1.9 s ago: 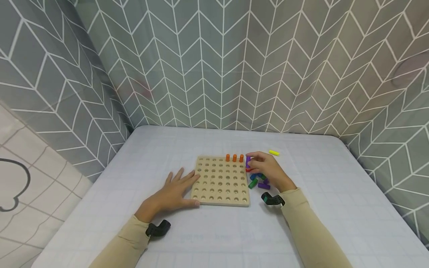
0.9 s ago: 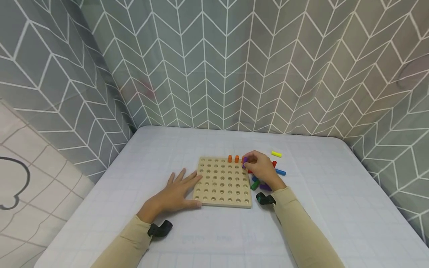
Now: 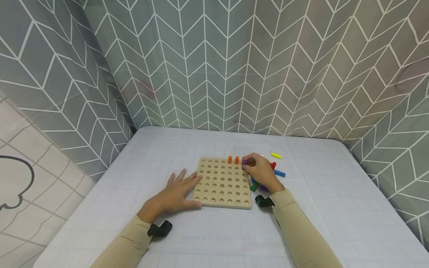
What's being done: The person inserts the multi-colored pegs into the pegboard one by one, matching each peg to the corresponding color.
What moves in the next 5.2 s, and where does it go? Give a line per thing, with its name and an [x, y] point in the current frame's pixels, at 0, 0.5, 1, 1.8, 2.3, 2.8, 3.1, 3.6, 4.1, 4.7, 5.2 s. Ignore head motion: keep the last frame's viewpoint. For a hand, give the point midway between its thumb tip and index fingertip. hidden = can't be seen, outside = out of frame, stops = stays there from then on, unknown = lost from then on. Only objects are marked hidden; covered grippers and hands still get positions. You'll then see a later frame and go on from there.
purple peg: [264, 189] [264, 189] [264, 189] [264, 189] [264, 189] [264, 187] [264, 188] [264, 185] [261, 177] [257, 170] [253, 163]
right hand: [242, 164] [243, 165] [249, 163] [266, 179] [266, 187] [264, 190] [264, 190] [264, 187] [259, 176] [255, 169] [253, 160]

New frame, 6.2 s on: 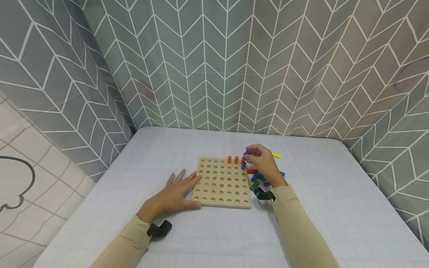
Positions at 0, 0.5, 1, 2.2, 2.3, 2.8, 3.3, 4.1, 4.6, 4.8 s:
purple peg: [247, 155] [244, 156] [239, 159] [237, 164] stops
right hand: [246, 152] [243, 153] [238, 157] [235, 162] [235, 162] [235, 163] [235, 163] [253, 161] [265, 169] [268, 171]

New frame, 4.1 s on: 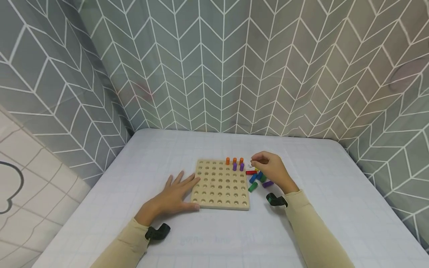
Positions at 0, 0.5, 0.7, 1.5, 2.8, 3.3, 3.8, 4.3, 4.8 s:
purple peg: [268, 184] [268, 184] [268, 184] [266, 185] [267, 179] [268, 182] [264, 178] [259, 171] [252, 165]
right hand: [251, 162] [263, 170] [266, 172] [266, 183] [265, 178] [264, 179] [262, 175] [256, 168] [251, 162]

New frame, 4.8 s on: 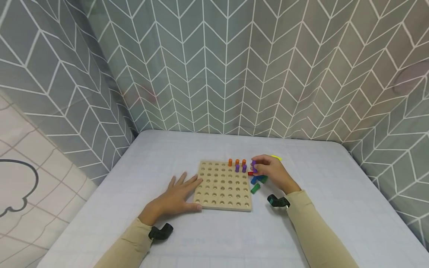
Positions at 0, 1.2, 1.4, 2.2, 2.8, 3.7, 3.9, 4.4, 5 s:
purple peg: [254, 167] [238, 159] [236, 158] [231, 160] [230, 165] [229, 166] stops
right hand: [253, 164] [237, 156] [233, 156] [229, 159] [227, 165] [227, 166] [227, 166] [232, 159] [248, 166]

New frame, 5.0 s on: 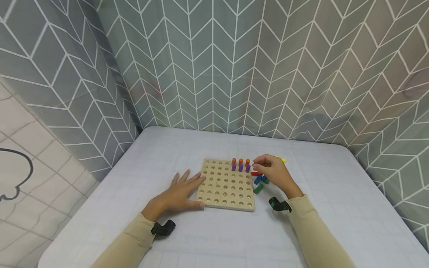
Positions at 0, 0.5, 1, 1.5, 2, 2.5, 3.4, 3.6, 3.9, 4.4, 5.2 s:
green peg: [258, 188] [258, 188] [258, 188] [260, 193] [259, 189] [263, 183] [263, 177] [261, 175] [259, 172] [256, 171] [251, 171]
right hand: [253, 165] [258, 177] [257, 186] [259, 194] [260, 191] [262, 183] [261, 177] [260, 174] [259, 170] [254, 168] [249, 169]

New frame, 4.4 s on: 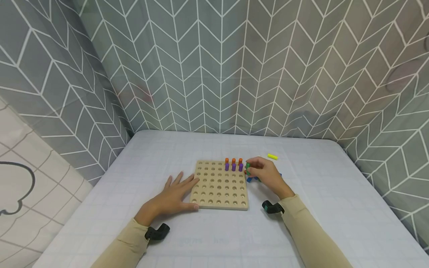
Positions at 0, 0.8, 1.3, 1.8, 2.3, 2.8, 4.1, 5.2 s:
right hand: [246, 167] [241, 169] [240, 169] [240, 170] [240, 171] [256, 166] [262, 180] [262, 177]

